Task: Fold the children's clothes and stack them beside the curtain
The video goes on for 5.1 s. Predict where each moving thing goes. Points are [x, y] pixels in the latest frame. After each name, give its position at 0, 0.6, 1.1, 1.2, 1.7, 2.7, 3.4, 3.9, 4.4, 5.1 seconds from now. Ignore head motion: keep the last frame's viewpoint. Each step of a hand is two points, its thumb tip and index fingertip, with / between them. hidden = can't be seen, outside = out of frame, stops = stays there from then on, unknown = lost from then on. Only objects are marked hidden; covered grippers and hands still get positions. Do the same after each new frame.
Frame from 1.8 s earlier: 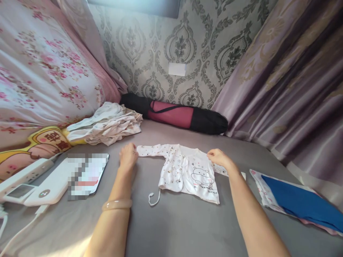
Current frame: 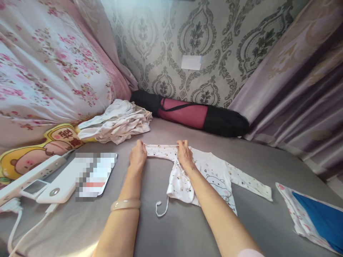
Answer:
white patterned baby shirt: [198, 175] [195, 176] [203, 178] [203, 178] [202, 178] [206, 181] [200, 180] [195, 178] stops
left hand: [144, 145]/[144, 145] [144, 145]/[140, 145] [191, 175]/[193, 178] [191, 181]/[193, 181] [195, 188]/[191, 187] [205, 200]/[208, 206] [184, 165]/[189, 163] [172, 165]/[171, 170] [176, 173]/[172, 174] [176, 174]/[172, 176]
right hand: [179, 147]/[176, 144] [184, 149]/[179, 142] [197, 190]/[198, 192] [194, 197]/[196, 192] [206, 194]/[202, 191] [207, 185]/[206, 182] [207, 166]/[204, 169] [196, 161]/[195, 160] [199, 160]/[196, 157] [206, 156]/[201, 155]

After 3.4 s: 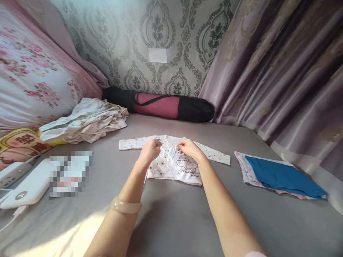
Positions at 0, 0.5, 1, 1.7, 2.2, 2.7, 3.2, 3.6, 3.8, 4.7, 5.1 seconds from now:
left hand: [156, 150]/[162, 148] [147, 152]/[147, 156] [153, 158]/[148, 160] [151, 159]/[147, 161] [168, 149]/[172, 147] [168, 142]/[170, 147] [167, 140]/[169, 141] [168, 138]/[172, 144] [168, 137]/[172, 144] [170, 148]/[173, 144] [169, 149]/[173, 143]
right hand: [178, 147]/[176, 150] [171, 146]/[170, 145] [173, 145]/[171, 143] [178, 140]/[175, 140] [170, 152]/[172, 148] [169, 152]/[167, 153] [173, 145]/[173, 146] [173, 148]/[174, 147] [174, 147]/[174, 148] [182, 144]/[181, 142] [182, 141]/[183, 139]

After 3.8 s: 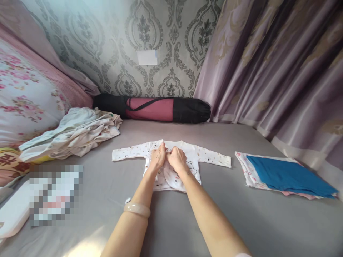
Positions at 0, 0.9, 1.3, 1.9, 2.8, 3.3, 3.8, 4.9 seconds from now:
left hand: [163, 143]/[168, 149] [166, 154]/[170, 149] [165, 155]/[169, 148] unknown
right hand: [170, 152]/[171, 153] [179, 149]/[178, 146] [179, 145]/[180, 142] [200, 185]/[206, 194] [198, 189]/[194, 186] [197, 188]/[195, 187] [200, 191]/[198, 194] [154, 167]/[157, 155]

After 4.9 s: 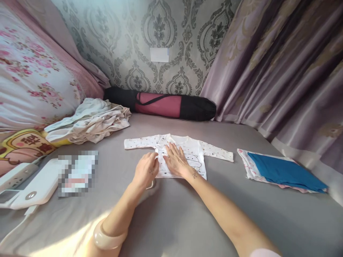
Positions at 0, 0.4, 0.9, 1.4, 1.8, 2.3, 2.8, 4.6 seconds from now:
left hand: [156, 160]/[159, 158] [151, 175]/[145, 178] [142, 189]/[143, 190] [133, 152]/[130, 155] [169, 151]/[170, 143] [149, 157]/[151, 158] [153, 141]/[155, 137] [201, 149]/[202, 144]
right hand: [165, 156]/[166, 146] [162, 159]/[162, 150] [162, 159]/[162, 149] [171, 148]/[169, 142] [188, 139]/[184, 136] [157, 163]/[156, 153] [156, 165]/[155, 154] [230, 155]/[229, 155]

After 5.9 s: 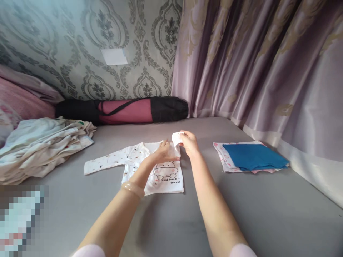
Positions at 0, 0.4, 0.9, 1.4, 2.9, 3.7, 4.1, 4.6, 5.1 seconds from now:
left hand: [178, 159]/[173, 142] [147, 144]/[151, 145] [150, 150]/[152, 144] [145, 151]/[148, 145] [146, 153]/[150, 149] [143, 149]/[143, 145] [128, 149]/[127, 148] [127, 150]/[126, 149] [125, 151]/[125, 150]
right hand: [180, 134]/[178, 131] [170, 133]/[170, 129] [181, 134]/[178, 133] [176, 142]/[172, 142] [154, 156]/[158, 147] [156, 152]/[157, 144] [151, 157]/[151, 149] [139, 157]/[145, 147] [130, 153]/[136, 144]

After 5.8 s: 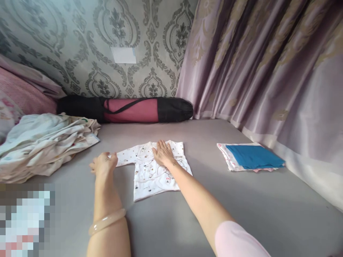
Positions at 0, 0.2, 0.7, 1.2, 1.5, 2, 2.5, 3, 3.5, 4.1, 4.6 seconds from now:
left hand: [115, 153]/[110, 155] [108, 157]/[101, 160] [106, 163]/[100, 161] [104, 145]/[100, 145] [111, 140]/[111, 136] [144, 132]/[151, 132] [145, 153]/[145, 143] [141, 158]/[142, 146] [151, 151]/[153, 145] [153, 153]/[150, 147] [148, 155]/[150, 149]
right hand: [153, 148]/[158, 142] [162, 144]/[167, 138] [166, 146]/[170, 140] [135, 156]/[139, 147] [135, 157]/[137, 147] [171, 141]/[162, 143] [168, 145]/[166, 139] [173, 148]/[172, 140] [156, 153]/[154, 146] [159, 153]/[162, 145] [161, 149]/[163, 143]

